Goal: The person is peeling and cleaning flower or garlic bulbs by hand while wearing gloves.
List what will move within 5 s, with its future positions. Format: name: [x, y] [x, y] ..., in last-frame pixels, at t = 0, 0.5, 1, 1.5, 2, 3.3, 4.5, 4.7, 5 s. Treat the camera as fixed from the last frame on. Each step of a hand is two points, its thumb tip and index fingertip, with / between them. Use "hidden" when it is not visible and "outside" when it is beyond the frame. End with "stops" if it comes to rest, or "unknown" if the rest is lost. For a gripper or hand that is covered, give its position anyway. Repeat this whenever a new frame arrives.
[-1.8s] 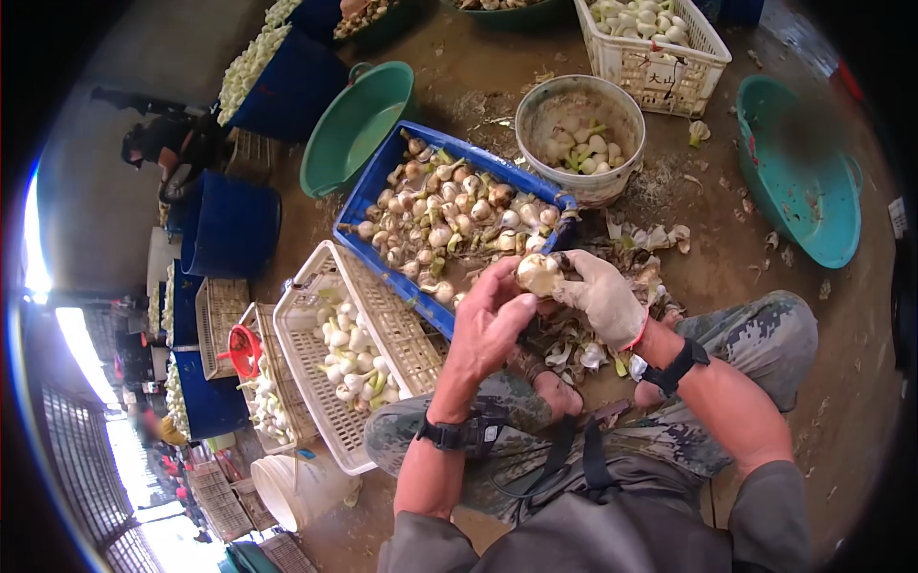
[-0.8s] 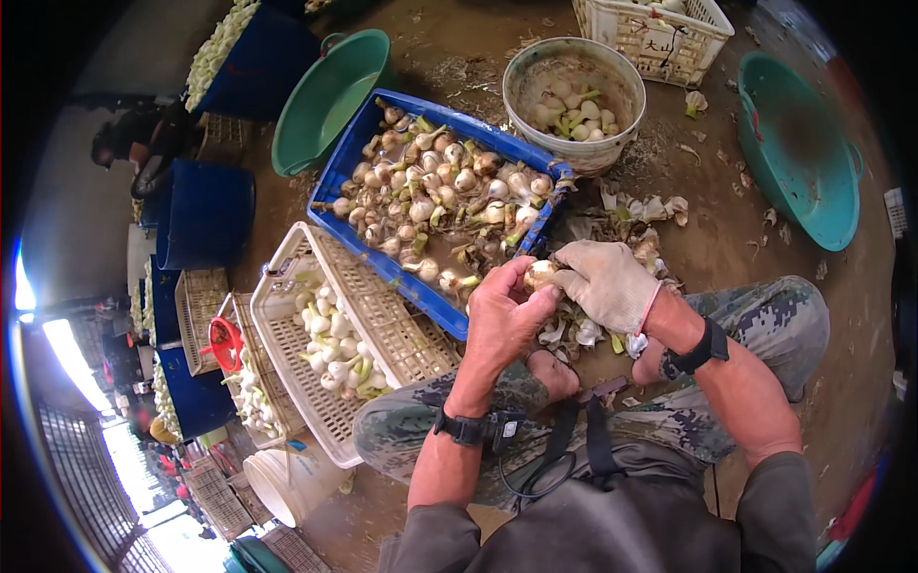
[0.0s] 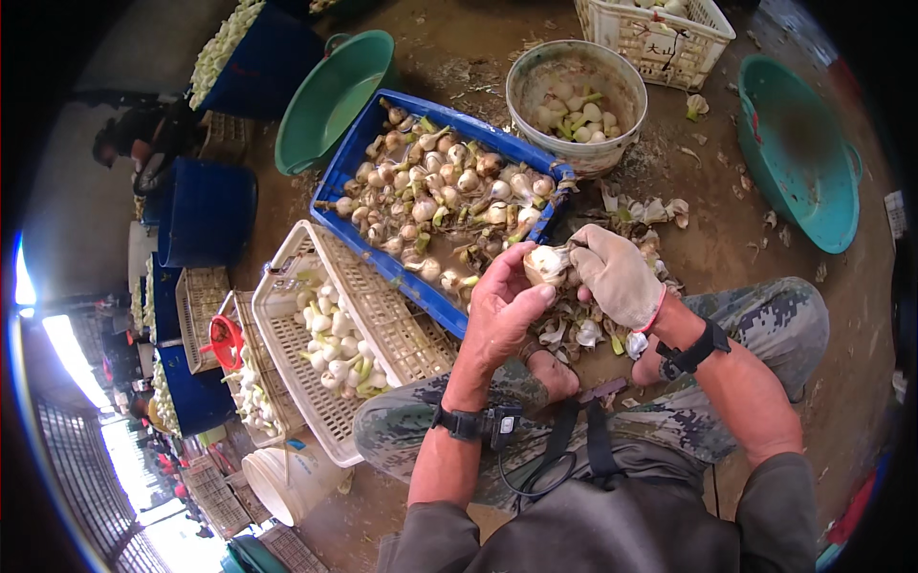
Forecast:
garlic bulb with stalk: [545, 265] [494, 272] [536, 287] [548, 283] [561, 257] [533, 255] [538, 256] [480, 248] [283, 294]
left hand: [548, 282]/[534, 244] [479, 263]/[492, 246] [517, 258]/[541, 263] [567, 285]/[522, 230] [537, 277]/[534, 230] [505, 265]/[508, 241] [517, 277]/[511, 247] [439, 265]/[446, 239] [303, 289]/[314, 257]
right hand: [573, 257]/[571, 263] [635, 177]/[624, 186] [553, 292]/[556, 280] [570, 267]/[572, 273] [586, 232]/[566, 230] [566, 254]/[569, 248] [577, 243]/[569, 255] [588, 237]/[578, 247] [582, 243]/[572, 254]

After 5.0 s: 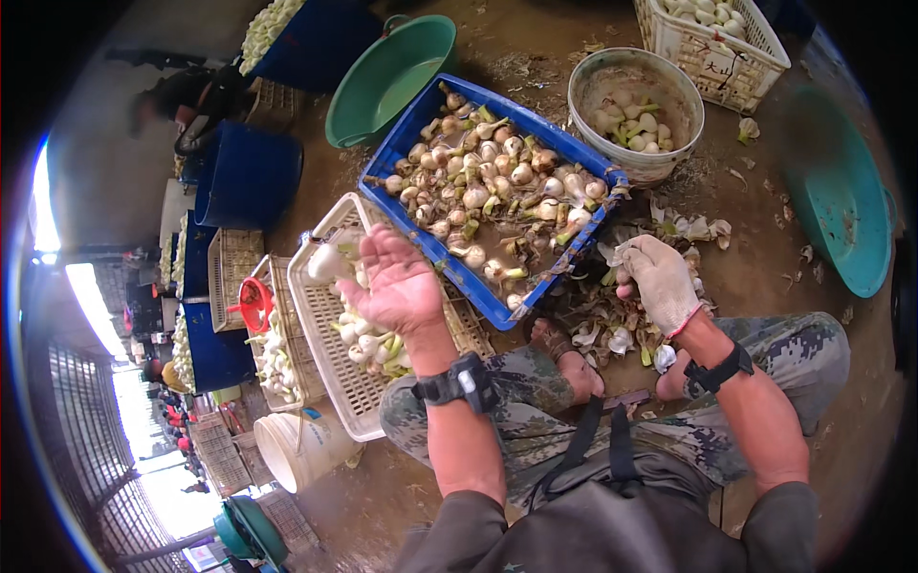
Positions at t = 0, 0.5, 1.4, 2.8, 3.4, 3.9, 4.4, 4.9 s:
garlic bulb with stalk: hidden hidden [568, 269] [592, 301] [599, 271] [572, 270] [591, 287] [601, 291]
left hand: [349, 261]/[364, 231] [528, 260]/[514, 249] [545, 250]/[569, 244] [583, 273]/[592, 275] [558, 240]/[578, 246] [560, 246]/[578, 248] [580, 251]/[596, 262] [583, 253]/[607, 288]
right hand: [629, 251]/[618, 259] [604, 282]/[606, 280] [604, 274]/[602, 268] [617, 302]/[620, 295] [630, 276]/[622, 278] [680, 215]/[673, 215] [612, 287]/[614, 272] [618, 290]/[622, 287]

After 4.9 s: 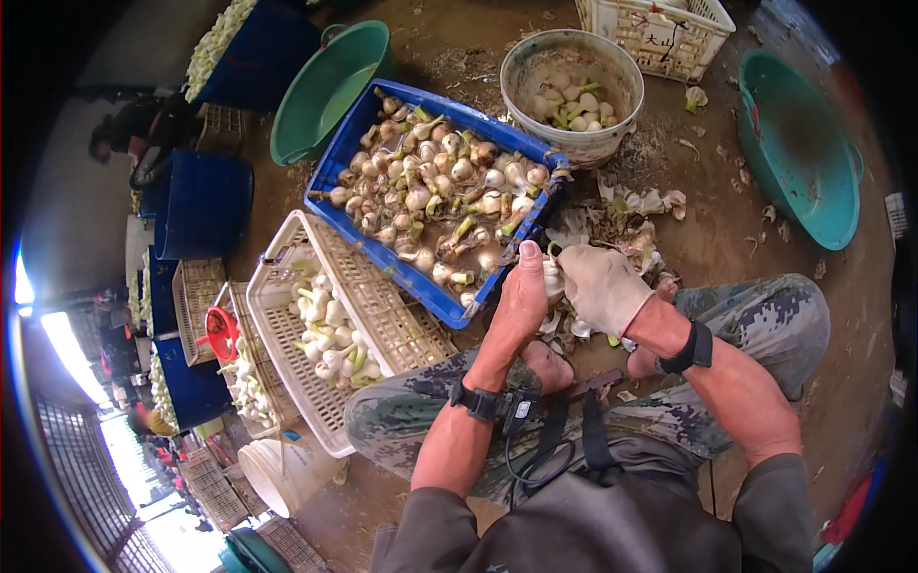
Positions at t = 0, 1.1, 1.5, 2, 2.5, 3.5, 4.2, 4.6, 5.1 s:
garlic bulb with stalk: [551, 278] [543, 260] [555, 268] [547, 241] [530, 252] hidden hidden hidden hidden
garlic bulb with stalk: hidden hidden hidden hidden hidden [446, 271] [511, 260] [542, 274] [549, 282]
left hand: [526, 242]/[558, 274] [546, 265]/[530, 229] [576, 286]/[551, 223] [529, 239]/[515, 209] [501, 230]/[517, 236] [471, 275]/[471, 274] [488, 224]/[507, 234] [526, 238]/[546, 245] [529, 235]/[551, 250]
right hand: [568, 275]/[572, 271] [578, 240]/[586, 247] [567, 240]/[579, 243] [574, 242]/[552, 239] [561, 259]/[546, 256] [582, 317]/[593, 306] [561, 265]/[558, 248] [563, 269]/[568, 262] [573, 268]/[576, 268]

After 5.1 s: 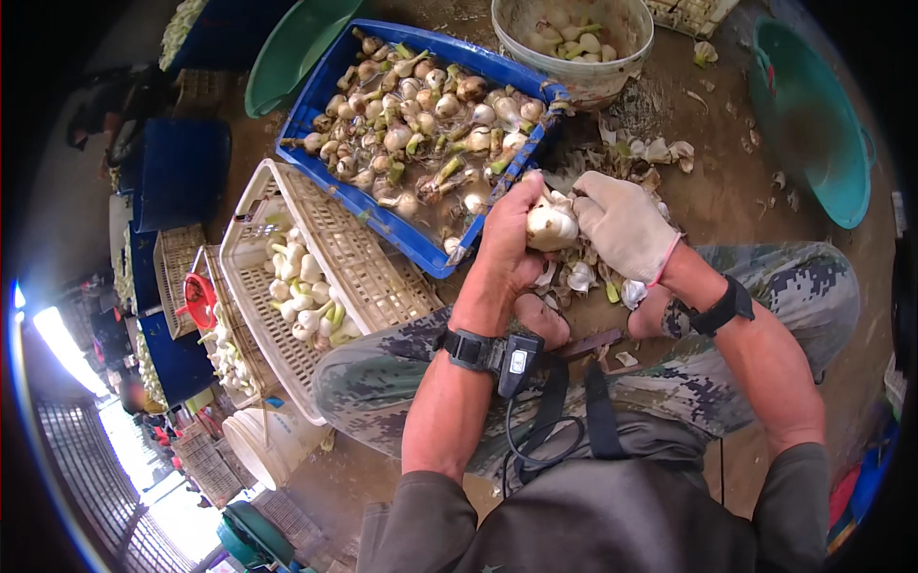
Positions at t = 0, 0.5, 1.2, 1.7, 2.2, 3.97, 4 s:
garlic bulb with stalk: [551, 225] [550, 202] [560, 223] [554, 180] [439, 182] hidden hidden
left hand: [527, 170]/[553, 189] [531, 179]/[539, 181] [554, 194]/[556, 201] [537, 196]/[517, 165] [393, 192]/[428, 170] [542, 224]/[534, 183] [544, 228]/[536, 187]
right hand: [580, 208]/[583, 209] [609, 155]/[596, 168] [565, 232]/[584, 228] [590, 178]/[573, 188] [589, 195]/[579, 194] [565, 207]/[574, 208] [566, 209]/[574, 210]

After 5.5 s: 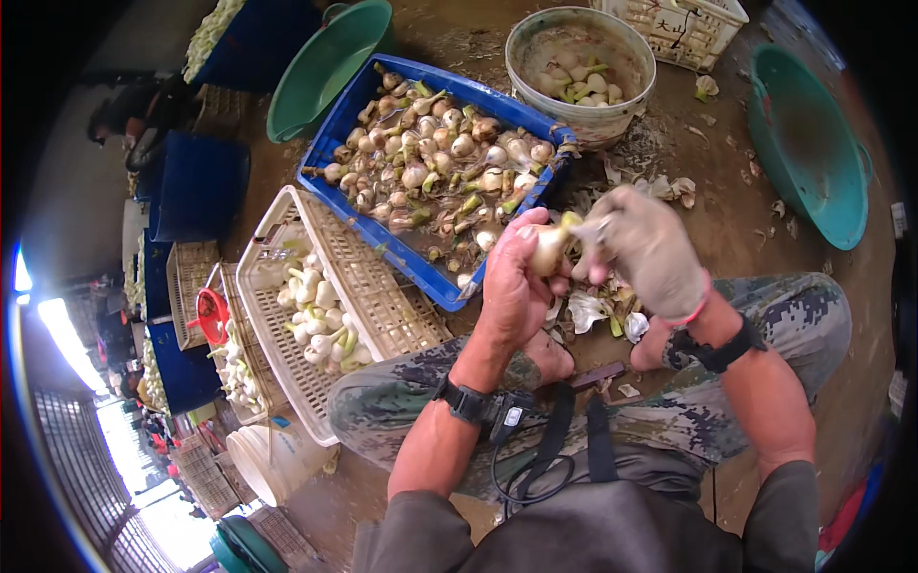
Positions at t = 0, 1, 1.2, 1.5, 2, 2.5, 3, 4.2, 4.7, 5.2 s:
garlic bulb with stalk: [546, 248] [560, 242] [550, 239] [557, 248] [560, 257] [553, 247] [490, 232] hidden hidden hidden
garlic bulb with stalk: hidden hidden hidden hidden hidden hidden hidden hidden [513, 263] [546, 267]
left hand: [529, 229]/[549, 215] [549, 236]/[532, 191] [535, 232]/[525, 192] [556, 234]/[530, 199] [530, 231]/[532, 205] [513, 221]/[527, 194] [451, 220]/[490, 206] [448, 192]/[449, 201] [495, 205]/[518, 219] [506, 233]/[514, 228]
right hand: [601, 223]/[592, 232] [615, 195]/[603, 205] [601, 201]/[591, 219] [573, 246]/[576, 249] [571, 253]/[573, 258] [596, 219]/[574, 218] [636, 167]/[606, 164] [592, 297]/[600, 276] [559, 260]/[560, 247] [553, 265]/[556, 259]

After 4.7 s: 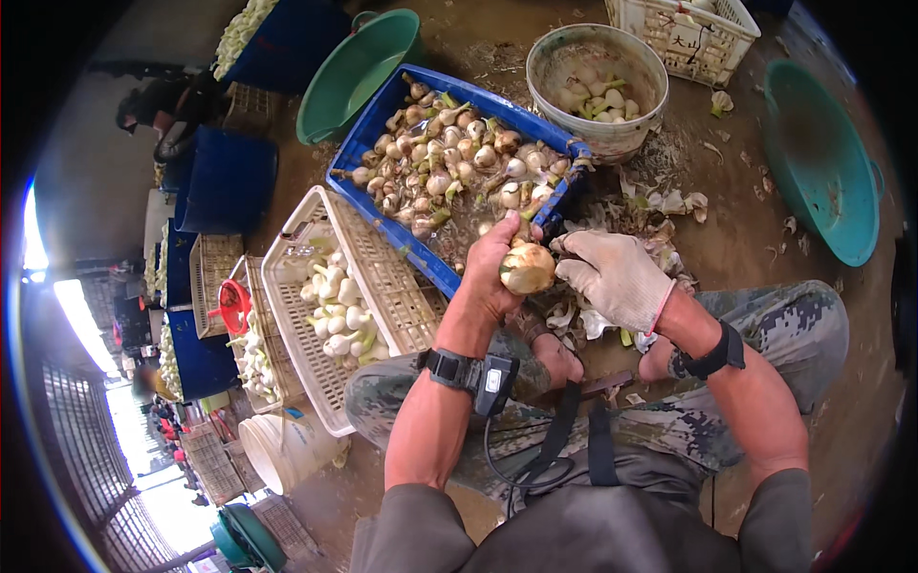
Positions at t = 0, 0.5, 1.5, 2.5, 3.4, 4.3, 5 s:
garlic bulb with stalk: [526, 268] [557, 272] [568, 251] [576, 245] [562, 261] [560, 243] [551, 250]
left hand: [512, 213]/[533, 227] [521, 240]/[529, 236] [576, 265]/[563, 239] [578, 262]/[564, 227] [541, 263]/[570, 227] [539, 267]/[545, 212] [518, 227]/[541, 238]
right hand: [567, 265]/[569, 254] [562, 270]/[566, 265] [597, 252]/[601, 246] [606, 229]/[610, 233] [588, 262]/[600, 259] [603, 242]/[580, 248] [589, 256]/[579, 257]

